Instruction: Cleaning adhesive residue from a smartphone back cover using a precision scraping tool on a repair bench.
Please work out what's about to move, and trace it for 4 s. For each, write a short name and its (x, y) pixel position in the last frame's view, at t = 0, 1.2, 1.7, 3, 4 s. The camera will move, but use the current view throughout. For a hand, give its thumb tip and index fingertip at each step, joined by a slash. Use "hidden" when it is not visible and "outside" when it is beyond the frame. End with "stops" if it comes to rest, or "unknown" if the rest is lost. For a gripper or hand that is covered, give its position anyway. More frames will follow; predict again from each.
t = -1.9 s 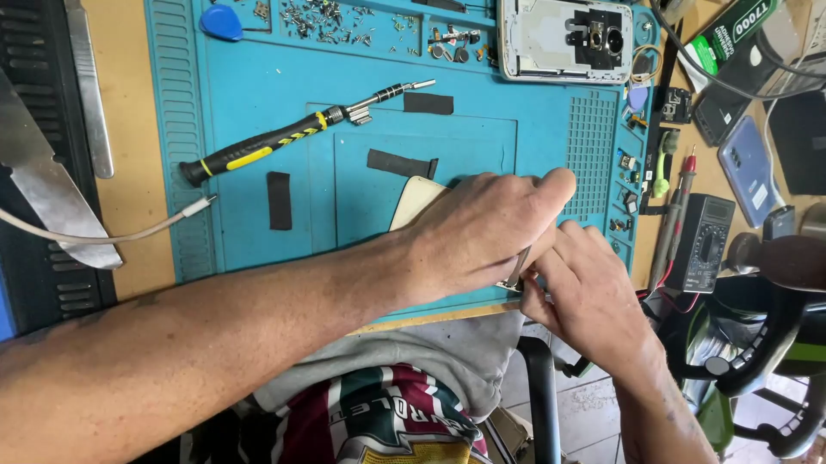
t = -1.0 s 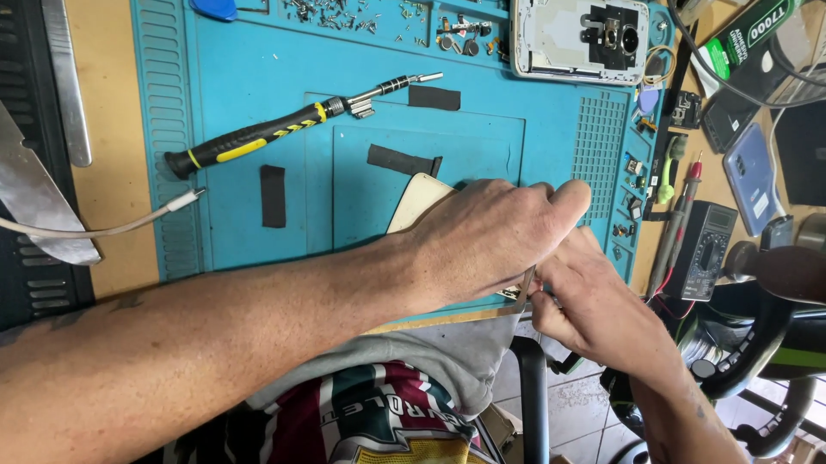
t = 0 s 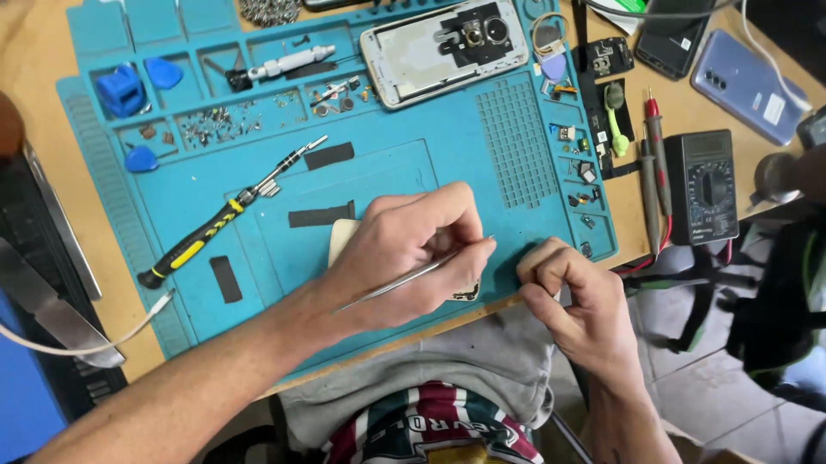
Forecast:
thin metal scraping tool: (413, 275) (459, 297) (463, 291) (459, 288) (443, 299)
left hand: (493, 246)/(460, 261) (492, 265)/(476, 276) (500, 268)/(478, 273) (495, 266)/(480, 274) (473, 263)/(465, 274)
right hand: (522, 282)/(558, 300) (526, 252)/(492, 240) (519, 251)/(488, 239) (525, 246)/(491, 238) (525, 246)/(483, 238)

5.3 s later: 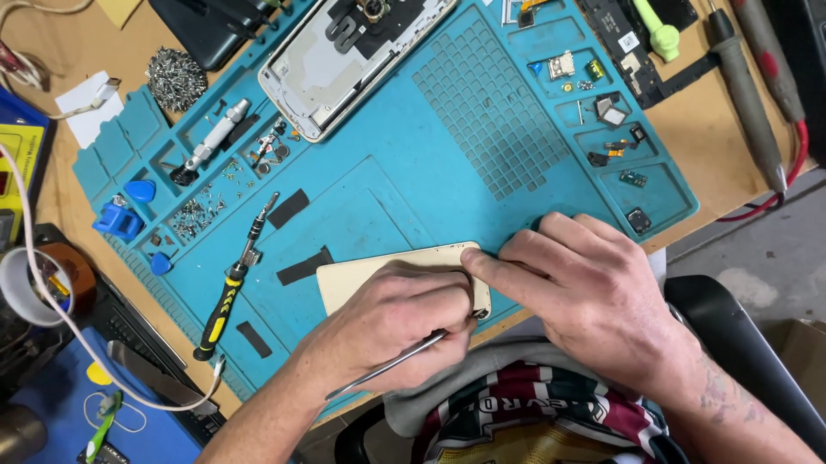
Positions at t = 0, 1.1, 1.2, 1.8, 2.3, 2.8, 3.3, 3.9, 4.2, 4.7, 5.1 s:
gold smartphone back cover: (398, 284) (398, 284) (398, 284) (398, 284) (398, 284) (398, 284) (398, 284) (419, 282) (410, 269) (396, 301) (398, 300)
thin metal scraping tool: (404, 354) (346, 331) (338, 321) (361, 310) (390, 308) (375, 308) (340, 312) (422, 270) (408, 291) (348, 287) (291, 284)
left hand: (448, 305)/(432, 330) (438, 305)/(402, 324) (430, 292)/(396, 312) (420, 288)/(386, 313) (407, 305)/(391, 309) (397, 299)/(373, 313) (363, 270)/(348, 285) (433, 330)/(415, 288) (432, 300)/(386, 279) (402, 356)/(411, 254) (234, 242)/(374, 265)
right hand: (522, 250)/(470, 254) (511, 271)/(486, 257) (508, 305)/(493, 290) (483, 326)/(472, 312) (496, 295)/(491, 294) (479, 312)/(525, 320) (475, 254)/(475, 254) (513, 218)/(512, 216) (510, 236)/(500, 224) (503, 232)/(488, 235) (523, 229)/(477, 228)

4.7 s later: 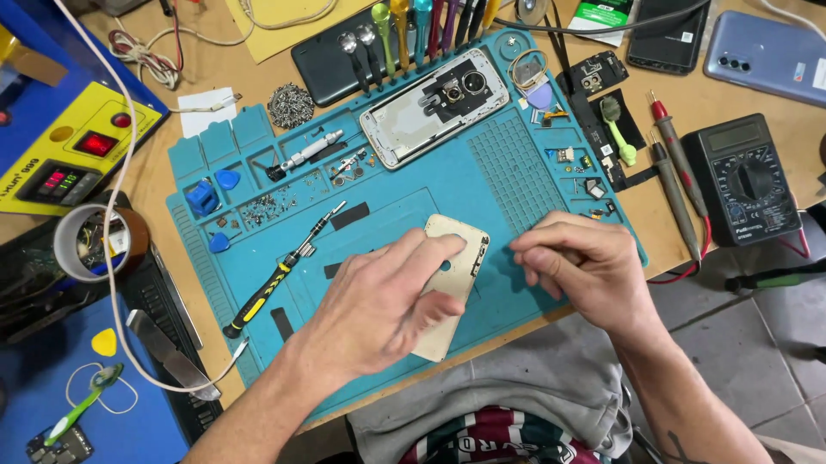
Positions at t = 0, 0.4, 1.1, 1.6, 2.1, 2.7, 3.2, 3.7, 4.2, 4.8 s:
thin metal scraping tool: (394, 276) (356, 260) (384, 270) (380, 267) (394, 261) (390, 247) (384, 242) stops
left hand: (460, 308)/(460, 248) (329, 213)/(417, 262) (425, 261)/(425, 274) (425, 246)/(409, 253) (424, 225)/(403, 240) (422, 213)/(400, 223) (422, 209)/(397, 220) (425, 211)/(395, 225) (425, 212)/(396, 228) (425, 219)/(398, 232)
right hand: (524, 248)/(513, 248) (538, 248)/(504, 244) (499, 240)/(470, 216) (483, 293)/(476, 289) (488, 287)/(449, 259) stops

